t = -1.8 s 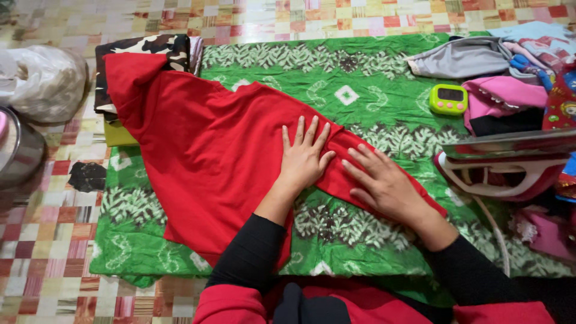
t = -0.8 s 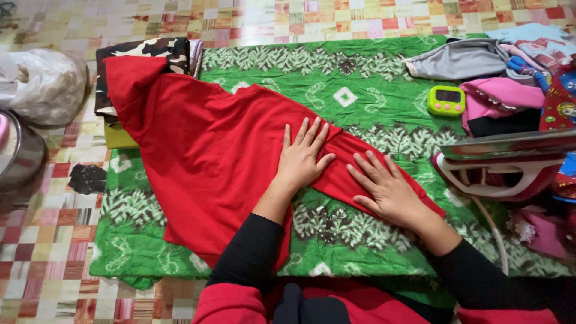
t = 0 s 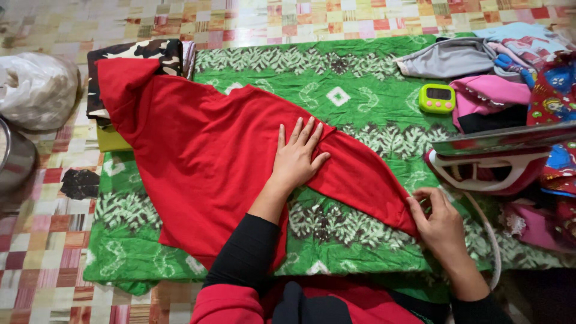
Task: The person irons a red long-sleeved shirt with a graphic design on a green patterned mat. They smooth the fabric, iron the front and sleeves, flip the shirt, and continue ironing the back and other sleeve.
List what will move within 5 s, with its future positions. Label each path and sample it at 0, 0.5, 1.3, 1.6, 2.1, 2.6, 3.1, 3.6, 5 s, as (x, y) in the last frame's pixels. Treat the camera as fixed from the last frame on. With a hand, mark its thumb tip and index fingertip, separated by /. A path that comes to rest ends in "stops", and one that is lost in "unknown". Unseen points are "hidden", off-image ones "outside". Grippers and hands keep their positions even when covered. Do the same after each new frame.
left hand: (329, 155)/(319, 124) (331, 157)/(321, 125) (331, 161)/(321, 127) (330, 160)/(321, 127) (298, 140)/(286, 112) (265, 122)/(246, 95) (286, 122)/(271, 92) (307, 158)/(292, 123) (293, 155)/(277, 122)
right hand: (409, 200)/(417, 193) (419, 199)/(425, 187) (396, 221)/(390, 208) (351, 202)/(340, 172) (355, 206)/(351, 167) (380, 211)/(382, 173) (381, 216)/(376, 182) (392, 206)/(395, 175) (472, 209)/(514, 201)

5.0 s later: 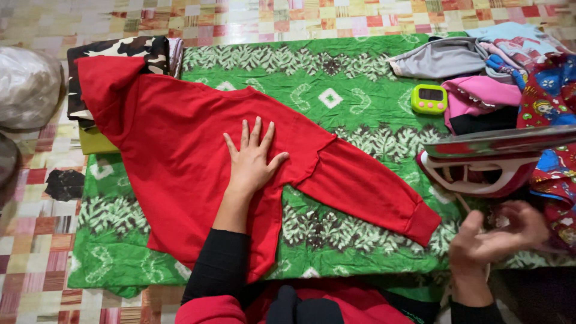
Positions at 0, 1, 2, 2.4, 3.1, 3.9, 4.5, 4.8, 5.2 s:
pink and white clothes iron: (486, 164) (294, 153) (274, 114) (307, 175) (346, 185) (357, 177) (358, 193) (361, 184) (362, 179)
left hand: (288, 155)/(271, 122) (247, 133)/(227, 110) (277, 162)/(234, 123) (269, 147)/(244, 117) (283, 139)/(266, 113) (292, 145)/(288, 119) (294, 145)/(289, 119) (294, 145)/(294, 119) (293, 145)/(297, 122)
right hand: (468, 210)/(510, 203) (290, 145)/(285, 126) (267, 101)/(266, 83) (300, 168)/(290, 148) (350, 189)/(340, 166) (361, 179)/(356, 154) (371, 196)/(358, 171) (371, 183)/(362, 159) (372, 179)/(366, 155)

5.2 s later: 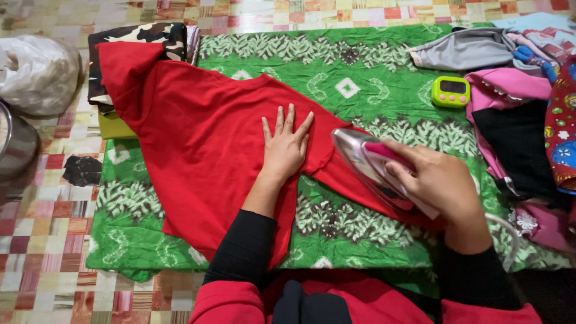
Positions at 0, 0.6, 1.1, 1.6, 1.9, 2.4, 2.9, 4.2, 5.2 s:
pink and white clothes iron: (378, 169) (344, 140) (375, 169) (356, 147) (325, 123) (360, 167) (370, 168) (371, 164) (365, 172)
left hand: (307, 137)/(311, 112) (329, 166)/(296, 111) (323, 157)/(304, 113) (322, 161)/(290, 109) (315, 142)/(282, 103) (313, 147)/(295, 110) (315, 142)/(304, 109) (326, 164)/(299, 120) (317, 153)/(305, 120)
right hand: (388, 169)/(383, 145) (348, 127)/(348, 107) (382, 165)/(381, 140) (356, 138)/(356, 116) (324, 113)/(324, 92) (366, 164)/(363, 141) (377, 166)/(375, 141) (378, 160)/(377, 135) (370, 169)/(367, 144)

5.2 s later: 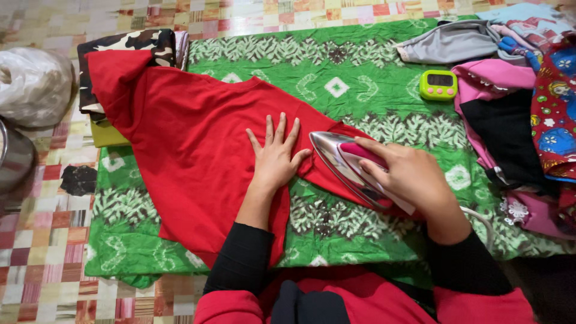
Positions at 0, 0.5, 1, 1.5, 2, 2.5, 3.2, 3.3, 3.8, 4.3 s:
pink and white clothes iron: (357, 168) (366, 172) (363, 173) (328, 137) (333, 160) (362, 178) (366, 180) (371, 173) (373, 171) (370, 179)
left hand: (311, 152)/(297, 119) (301, 147)/(298, 120) (300, 146)/(296, 119) (310, 147)/(278, 112) (301, 140)/(284, 110) (299, 145)/(291, 116) (312, 155)/(309, 128) (309, 153)/(309, 127) (315, 154)/(308, 127) (317, 157)/(308, 127)
right hand: (362, 165)/(358, 141) (373, 170)/(369, 144) (370, 170)/(365, 146) (326, 124)/(327, 103) (330, 157)/(324, 134) (368, 179)/(357, 154) (376, 182)/(367, 157) (378, 171)/(372, 145) (379, 168)/(374, 143) (379, 178)/(371, 152)

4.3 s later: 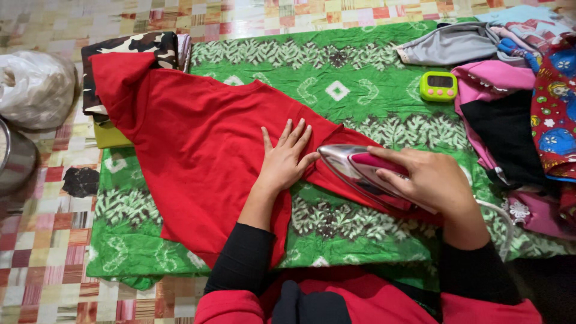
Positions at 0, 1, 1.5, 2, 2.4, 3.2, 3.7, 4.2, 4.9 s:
pink and white clothes iron: (371, 176) (329, 140) (328, 157) (372, 170) (328, 133) (352, 150) (367, 170) (374, 171) (379, 169)
left hand: (318, 156)/(309, 126) (306, 138)/(280, 104) (302, 137)/(278, 105) (320, 158)/(305, 122) (321, 157)/(281, 112) (316, 153)/(304, 122) (310, 150)/(304, 124) (312, 150)/(304, 125) (319, 156)/(306, 125)
right hand: (380, 175)/(371, 149) (326, 132)/(326, 111) (326, 153)/(324, 129) (377, 165)/(375, 140) (326, 123)/(325, 102) (354, 143)/(352, 122) (375, 168)/(369, 144) (382, 172)/(371, 147) (386, 169)/(376, 143)

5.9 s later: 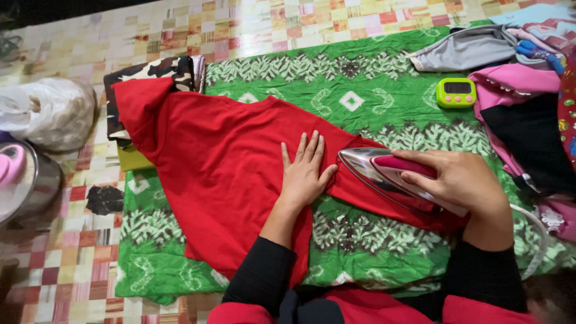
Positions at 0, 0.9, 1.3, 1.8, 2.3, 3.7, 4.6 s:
pink and white clothes iron: (396, 178) (394, 183) (390, 162) (374, 188) (391, 170) (406, 172) (534, 145)
left hand: (336, 167)/(320, 136) (335, 170)/(318, 138) (327, 163)/(317, 136) (325, 157)/(317, 130) (334, 165)/(318, 131) stops
right hand: (406, 179)/(395, 153) (403, 180)/(392, 154) (397, 157)/(390, 132) (384, 192)/(367, 166) (399, 169)/(391, 143) (413, 168)/(401, 143) (537, 171)/outside

